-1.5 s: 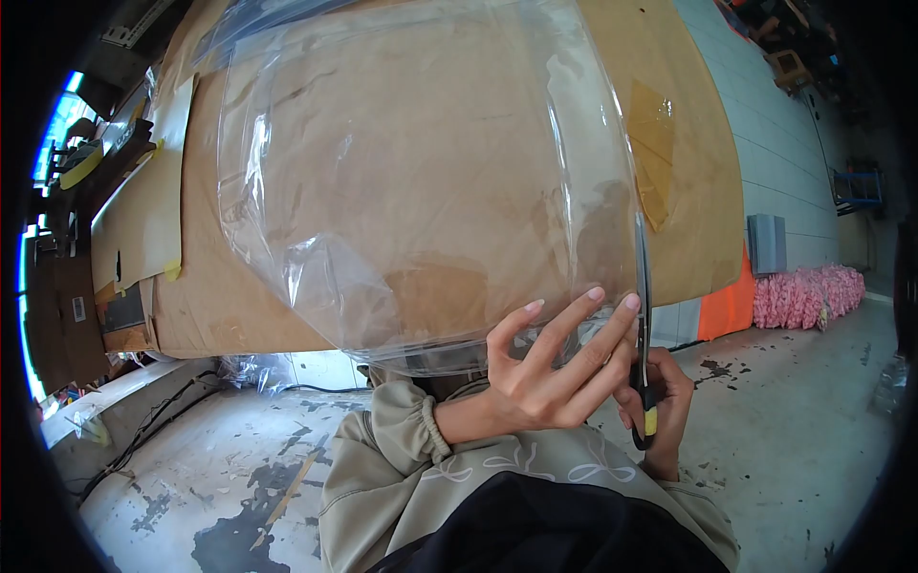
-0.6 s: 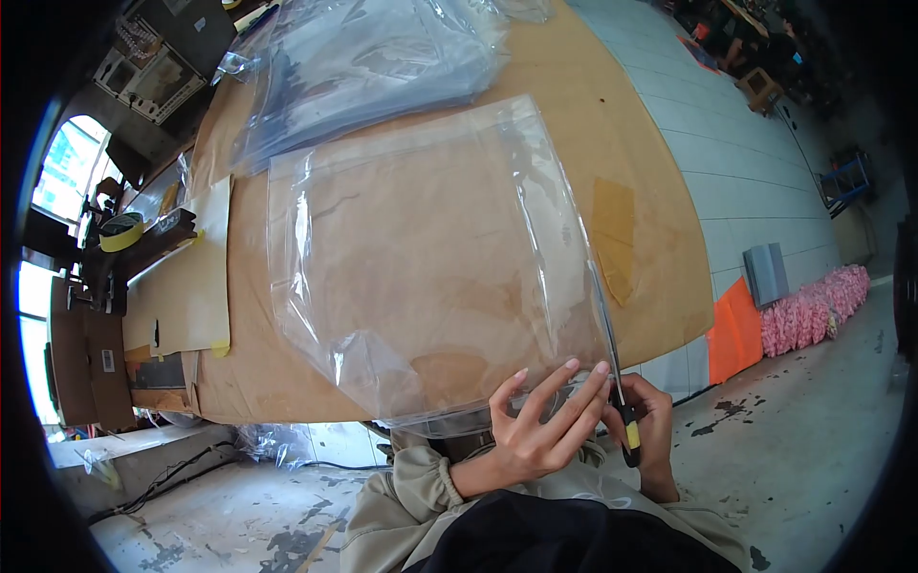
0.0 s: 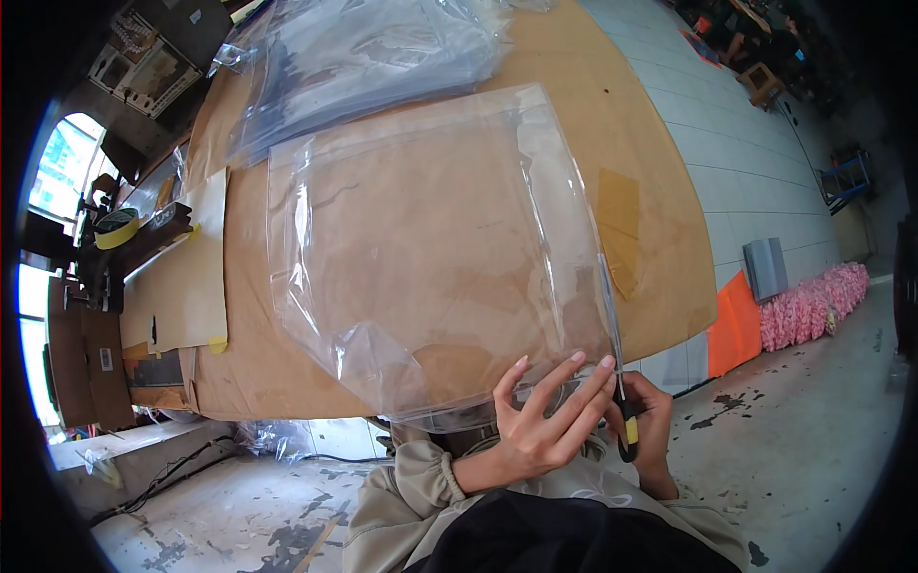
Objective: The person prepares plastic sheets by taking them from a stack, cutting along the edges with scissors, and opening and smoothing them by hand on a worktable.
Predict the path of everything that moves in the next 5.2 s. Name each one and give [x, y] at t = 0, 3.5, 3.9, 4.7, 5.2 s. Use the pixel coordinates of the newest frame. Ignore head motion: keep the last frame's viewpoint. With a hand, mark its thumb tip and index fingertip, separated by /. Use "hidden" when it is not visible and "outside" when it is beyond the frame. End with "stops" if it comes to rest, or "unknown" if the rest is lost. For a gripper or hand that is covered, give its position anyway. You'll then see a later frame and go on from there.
black-handled scissors with yellow band: [617, 365] [656, 199] [656, 199] [644, 203] [693, 338]
clear plastic bag: [439, 258] [428, 252] [423, 254] [411, 253] [428, 253]
left hand: [593, 401]/[604, 380] outside [580, 413]/[603, 329] [585, 392]/[580, 316] [599, 390]/[612, 320]
right hand: [593, 401]/[601, 386] [718, 234]/[710, 192] [591, 266]/[593, 265] [652, 264]/[665, 214] [664, 393]/[662, 359]

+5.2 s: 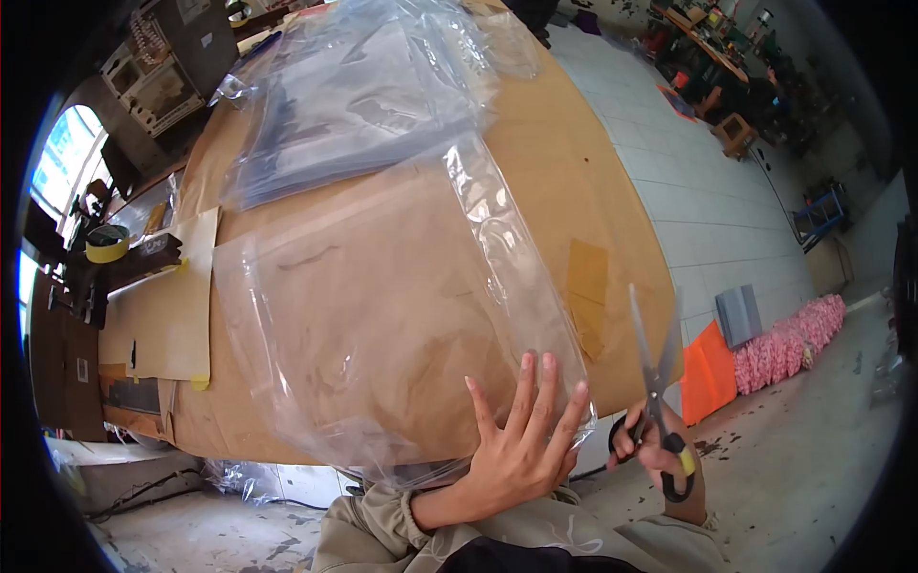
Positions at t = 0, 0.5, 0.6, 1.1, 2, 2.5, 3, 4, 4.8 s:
black-handled scissors with yellow band: [656, 394] [603, 409] [603, 403] [594, 383] [598, 379] [641, 296] [631, 274] [641, 281] [661, 286]
clear plastic bag: [409, 318] [404, 320] [404, 319] [402, 317] [398, 314] [400, 321] [397, 310] [382, 349] [343, 263]
right hand: [631, 444]/[628, 414] [586, 446]/[598, 421] [586, 438]/[599, 413] [583, 423]/[591, 400] [589, 419]/[595, 398] [649, 333]/[662, 314] [551, 296]/[551, 294] [656, 332]/[660, 291] [659, 319]/[669, 278]

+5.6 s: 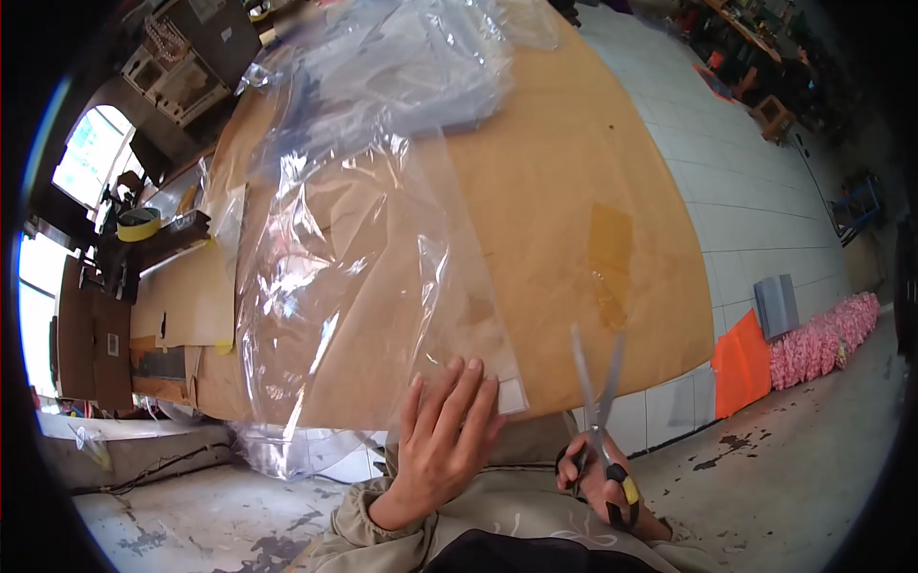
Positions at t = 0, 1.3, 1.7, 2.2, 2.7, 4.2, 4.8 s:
black-handled scissors with yellow band: [597, 430] [562, 426] [562, 423] [562, 423] [562, 421] [559, 407] [627, 257]
clear plastic bag: [373, 294] [392, 298] [391, 298] [390, 300] [388, 300] [390, 301] [372, 308]
left hand: [489, 413]/[487, 386] [509, 401]/[533, 384] [512, 401]/[533, 383] [516, 399]/[534, 384] [516, 400]/[533, 384] [520, 413]/[539, 398] [480, 440]/[487, 426]
right hand: [590, 489]/[568, 447] [538, 489]/[550, 455] [538, 483]/[553, 453] [539, 479]/[555, 459] [542, 478]/[557, 455] [538, 462]/[552, 435] [647, 311]/[654, 277]

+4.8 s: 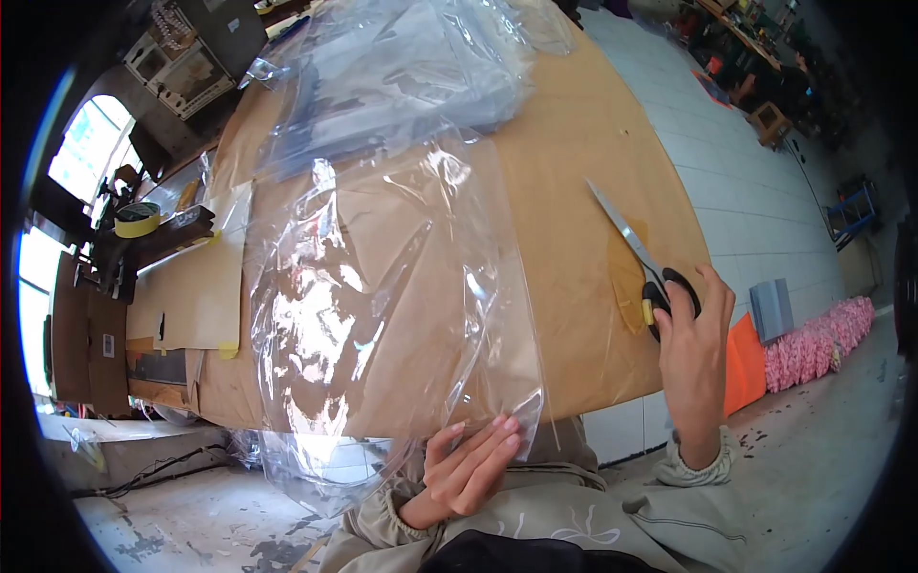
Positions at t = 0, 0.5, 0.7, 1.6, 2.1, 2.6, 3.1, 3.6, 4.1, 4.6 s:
clear plastic bag: [392, 312] [390, 315] [395, 310] [393, 314] [394, 314] [391, 312] [396, 310] [418, 296] [415, 309] [423, 305]
left hand: [502, 444]/[511, 431] [491, 434]/[498, 419] [495, 427]/[500, 411] [498, 426]/[505, 411] [500, 426]/[507, 411] [498, 423]/[505, 406] [502, 426]/[508, 410] [532, 463]/[525, 451] [501, 437]/[478, 430] [550, 443]/[566, 434]
right hand: [664, 316]/[672, 284] [577, 379]/[572, 368] [590, 303]/[587, 297] [657, 188]/[649, 171] [540, 265]/[539, 275] [545, 257]/[557, 255] [673, 127]/[680, 129] [570, 383]/[575, 353] [535, 426]/[540, 400] [570, 413]/[570, 403]

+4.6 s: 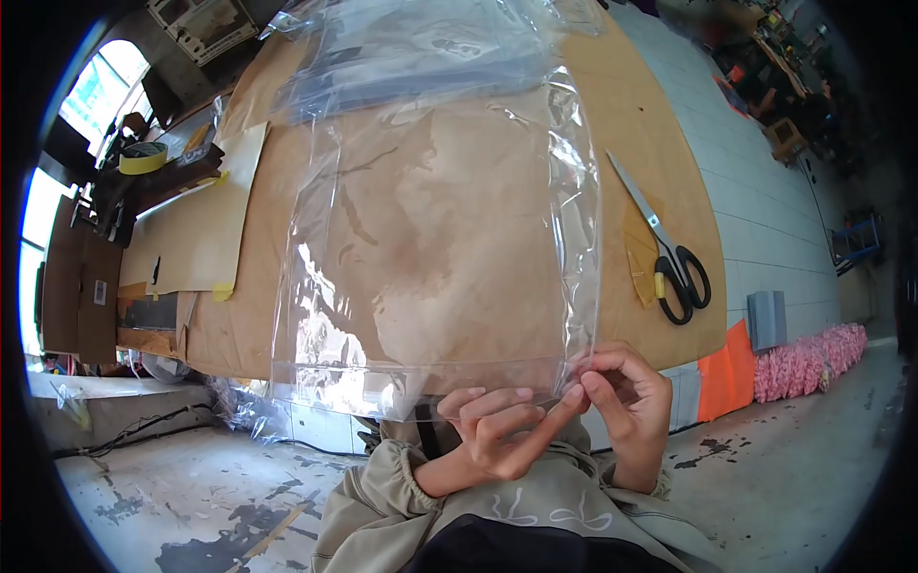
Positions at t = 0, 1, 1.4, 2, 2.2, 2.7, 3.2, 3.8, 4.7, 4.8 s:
clear plastic bag: [438, 251] [468, 256] [471, 254] [476, 254] [492, 257] [486, 253] [542, 240] [509, 230] stops
left hand: [555, 410]/[576, 398] [409, 418]/[348, 412] [399, 414]/[358, 406] [363, 407]/[350, 405] [403, 430]/[370, 401] [447, 412]/[427, 403] [536, 434]/[515, 418] [324, 148]/[345, 156] [342, 145]/[345, 134] [345, 147]/[348, 135]
right hand: [581, 377]/[581, 367] [663, 331]/[665, 333] [661, 330]/[664, 333] [656, 333]/[657, 334] [704, 342]/[694, 338] [518, 458]/[502, 440] [417, 170]/[396, 127] [381, 167]/[371, 122] [383, 176]/[372, 131] [385, 184]/[368, 135]

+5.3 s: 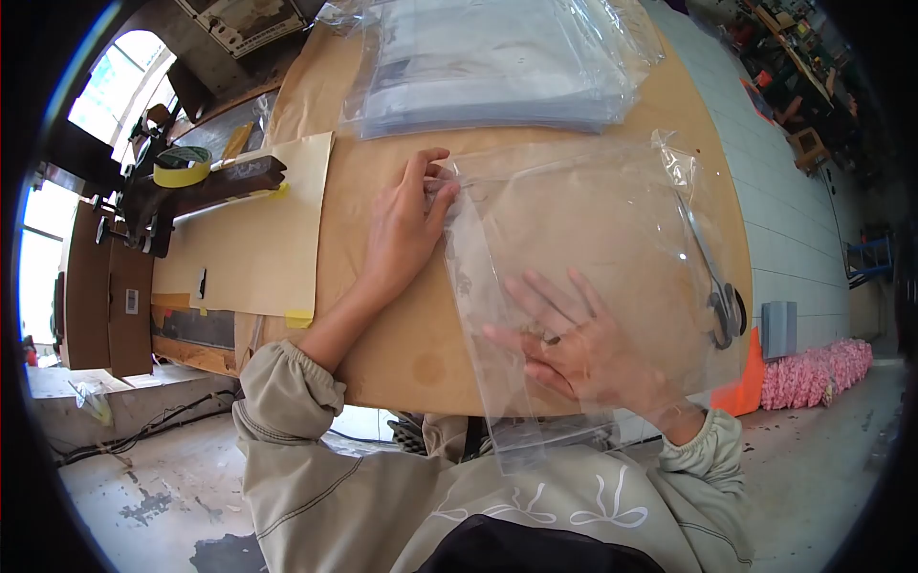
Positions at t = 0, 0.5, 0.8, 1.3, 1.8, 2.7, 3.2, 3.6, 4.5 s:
clear plastic bag: [585, 294] [613, 302] [608, 284] [591, 281] [593, 301] [606, 317] [617, 282] [589, 273] [565, 273]
left hand: [453, 187]/[446, 153] [527, 212]/[525, 144] [600, 322]/[634, 246] unknown
right hand: [526, 368]/[493, 330] [544, 400]/[514, 353] [611, 264]/[608, 228] [610, 172]/[616, 136] [619, 211]/[631, 171] [627, 418]/[644, 365] [697, 207]/[687, 177] [646, 246]/[653, 189] [646, 171]/[638, 183]

